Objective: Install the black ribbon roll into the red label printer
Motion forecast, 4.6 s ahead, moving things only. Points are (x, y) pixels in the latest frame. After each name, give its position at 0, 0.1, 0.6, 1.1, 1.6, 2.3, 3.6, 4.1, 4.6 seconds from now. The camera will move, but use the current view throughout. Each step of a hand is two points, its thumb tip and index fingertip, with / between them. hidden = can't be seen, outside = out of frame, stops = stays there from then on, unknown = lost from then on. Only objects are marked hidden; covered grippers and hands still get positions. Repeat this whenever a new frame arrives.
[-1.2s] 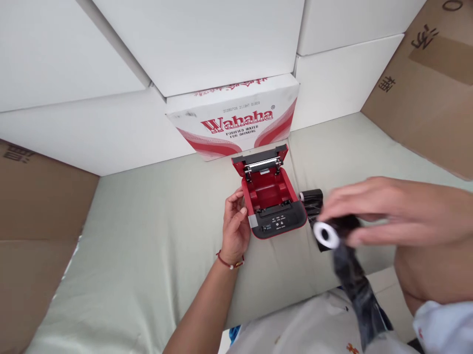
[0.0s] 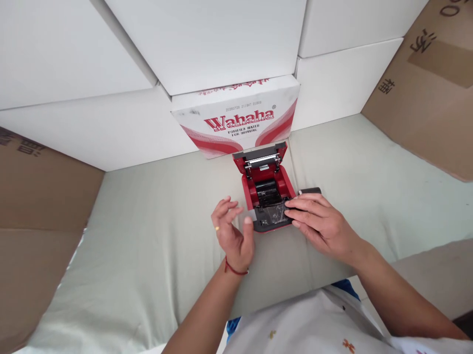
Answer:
black ribbon roll with shorter tail: (267, 191) (267, 191) (267, 191) hidden hidden hidden (341, 180) (348, 200) (348, 200)
left hand: (246, 218)/(245, 209) (268, 232)/(276, 221) (280, 234)/(294, 220) (284, 233)/(296, 223) (281, 234)/(293, 223) (254, 212)/(240, 174) stops
right hand: (295, 221)/(282, 216) (293, 222)/(279, 216) (295, 156)/(283, 140) (289, 196)/(272, 194) (294, 206)/(275, 199) (305, 233)/(285, 226) (336, 181)/(333, 178) (318, 194)/(309, 187) (311, 198)/(303, 190)

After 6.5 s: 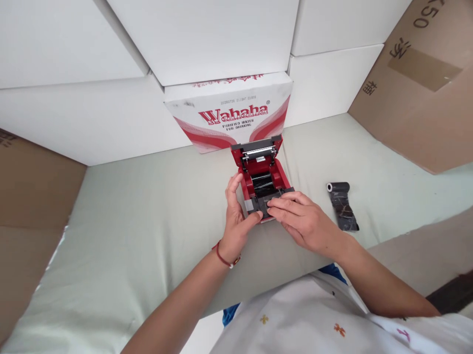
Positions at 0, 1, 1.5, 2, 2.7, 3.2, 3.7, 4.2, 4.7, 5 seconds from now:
black ribbon roll with longer tail: (262, 183) (262, 183) (262, 183) (262, 183) (262, 183) (259, 181) (262, 183) (259, 181) (315, 186) (303, 204)
left hand: (262, 210)/(241, 175) (265, 210)/(244, 183) (265, 212)/(248, 187) (257, 210)/(249, 189) (252, 202)/(236, 170) stops
right hand: (281, 217)/(265, 214) (276, 166)/(267, 155) (280, 190)/(271, 190) (272, 216)/(259, 209) (275, 219)/(257, 216) (266, 176)/(263, 181) (273, 180)/(268, 178) (267, 179)/(261, 175) (312, 189)/(312, 185) (324, 187)/(320, 180)

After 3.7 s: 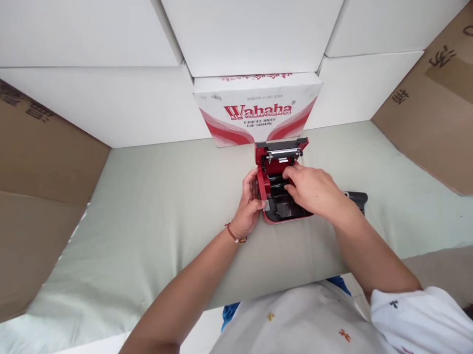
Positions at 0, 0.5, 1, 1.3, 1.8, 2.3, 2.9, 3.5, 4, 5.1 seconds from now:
black ribbon roll with shorter tail: (357, 200) (357, 200) (357, 200) (356, 198) (356, 202) (305, 195) (279, 188) (280, 184) stops
black ribbon roll with longer tail: (279, 184) (277, 182) (341, 195) (316, 226) stops
left hand: (268, 203)/(258, 171) (267, 203)/(257, 171) (267, 202)/(257, 170) (266, 201)/(257, 170) (266, 202)/(257, 171) (266, 202)/(257, 170) (267, 202)/(257, 170) (285, 232)/(301, 222) (295, 233)/(313, 217) (281, 220)/(293, 211)
right hand: (290, 182)/(285, 179) (284, 180)/(276, 176) (333, 196)/(331, 192) (341, 195)/(336, 188) (353, 201)/(346, 196) (303, 197)/(287, 192) (277, 182)/(263, 183) (309, 226)/(295, 213) (312, 157)/(310, 127) (315, 202)/(294, 196)

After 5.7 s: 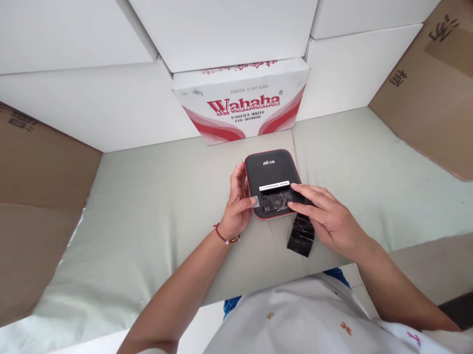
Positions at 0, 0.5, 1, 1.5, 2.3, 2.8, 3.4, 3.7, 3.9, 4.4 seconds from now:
black ribbon roll with shorter tail: (270, 179) (270, 179) (269, 180) (324, 167) (347, 194) stops
black ribbon roll with longer tail: (302, 228) (302, 228) (302, 228) (302, 228) (312, 202) (294, 184) (269, 176) (270, 180) stops
left hand: (258, 199)/(246, 164) (260, 200)/(243, 159) (259, 200)/(247, 162) (258, 200)/(246, 162) (258, 199)/(247, 162) (258, 199)/(247, 163) (258, 201)/(247, 163) (259, 200)/(248, 163) (257, 197)/(245, 167) (273, 210)/(245, 170)
right hand: (310, 211)/(286, 206) (309, 207)/(288, 208) (277, 174)/(272, 179) (322, 173)/(317, 165) (311, 201)/(300, 192) (301, 184)/(285, 179) (273, 171)/(262, 165) (283, 195)/(272, 192) (291, 219)/(277, 211) (291, 214)/(279, 205)

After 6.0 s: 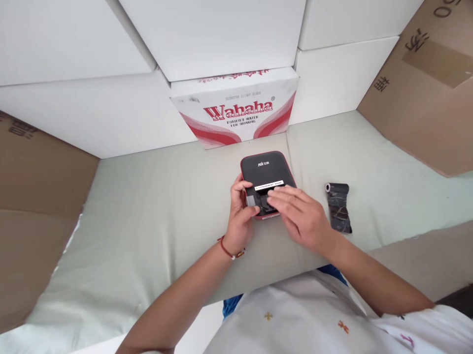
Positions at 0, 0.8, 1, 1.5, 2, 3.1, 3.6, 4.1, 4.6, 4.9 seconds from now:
black ribbon roll with shorter tail: (338, 192) (338, 192) (338, 192) (338, 192) (338, 192) (266, 178) stops
black ribbon roll with longer tail: (264, 180) (264, 180) (264, 180) (265, 178) (310, 193) (293, 233) stops
left hand: (258, 207)/(249, 186) (254, 202)/(240, 167) (252, 202)/(240, 167) (252, 202)/(241, 167) (251, 200)/(241, 167) (252, 201)/(241, 167) (252, 200)/(242, 167) (270, 222)/(280, 206) (288, 221)/(296, 203) (285, 219)/(292, 205)
right hand: (283, 208)/(261, 201) (282, 223)/(262, 219) (277, 178)/(265, 173) (271, 177)/(269, 175) (310, 188)/(309, 182) (269, 177)/(262, 173) (270, 210)/(255, 210) (290, 219)/(281, 196) (291, 154)/(288, 122) (272, 155)/(263, 147)

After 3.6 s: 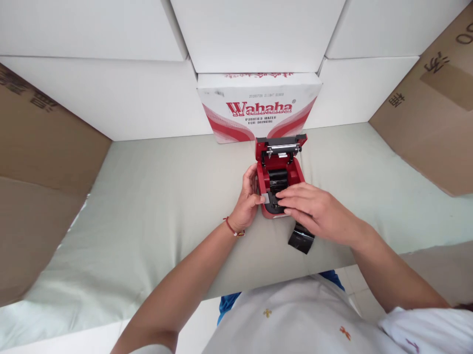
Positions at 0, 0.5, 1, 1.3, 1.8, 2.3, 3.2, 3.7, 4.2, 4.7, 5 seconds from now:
black ribbon roll with shorter tail: (278, 179) (278, 179) (278, 179) (278, 179) hidden hidden (283, 180) (297, 175) (343, 204) (357, 212) (357, 212)
black ribbon roll with longer tail: (302, 236) (302, 236) (302, 236) (302, 236) (302, 236) (302, 236) (302, 236) (302, 236) (302, 236) (301, 182) (275, 183)
left hand: (267, 198)/(257, 165) (283, 221)/(296, 206) (299, 222)/(310, 205) (296, 220)/(304, 207) (294, 219)/(305, 208) (257, 199)/(249, 182) (265, 194)/(253, 168) (266, 195)/(257, 169) stops
right hand: (286, 209)/(271, 207) (304, 220)/(302, 195) (314, 156)/(313, 125) (291, 156)/(282, 147) (303, 190)/(290, 183) (306, 211)/(295, 205) (289, 175)/(282, 180) (293, 174)/(287, 170) (321, 196)/(316, 193) (317, 184)/(302, 179) (284, 179)/(277, 179)

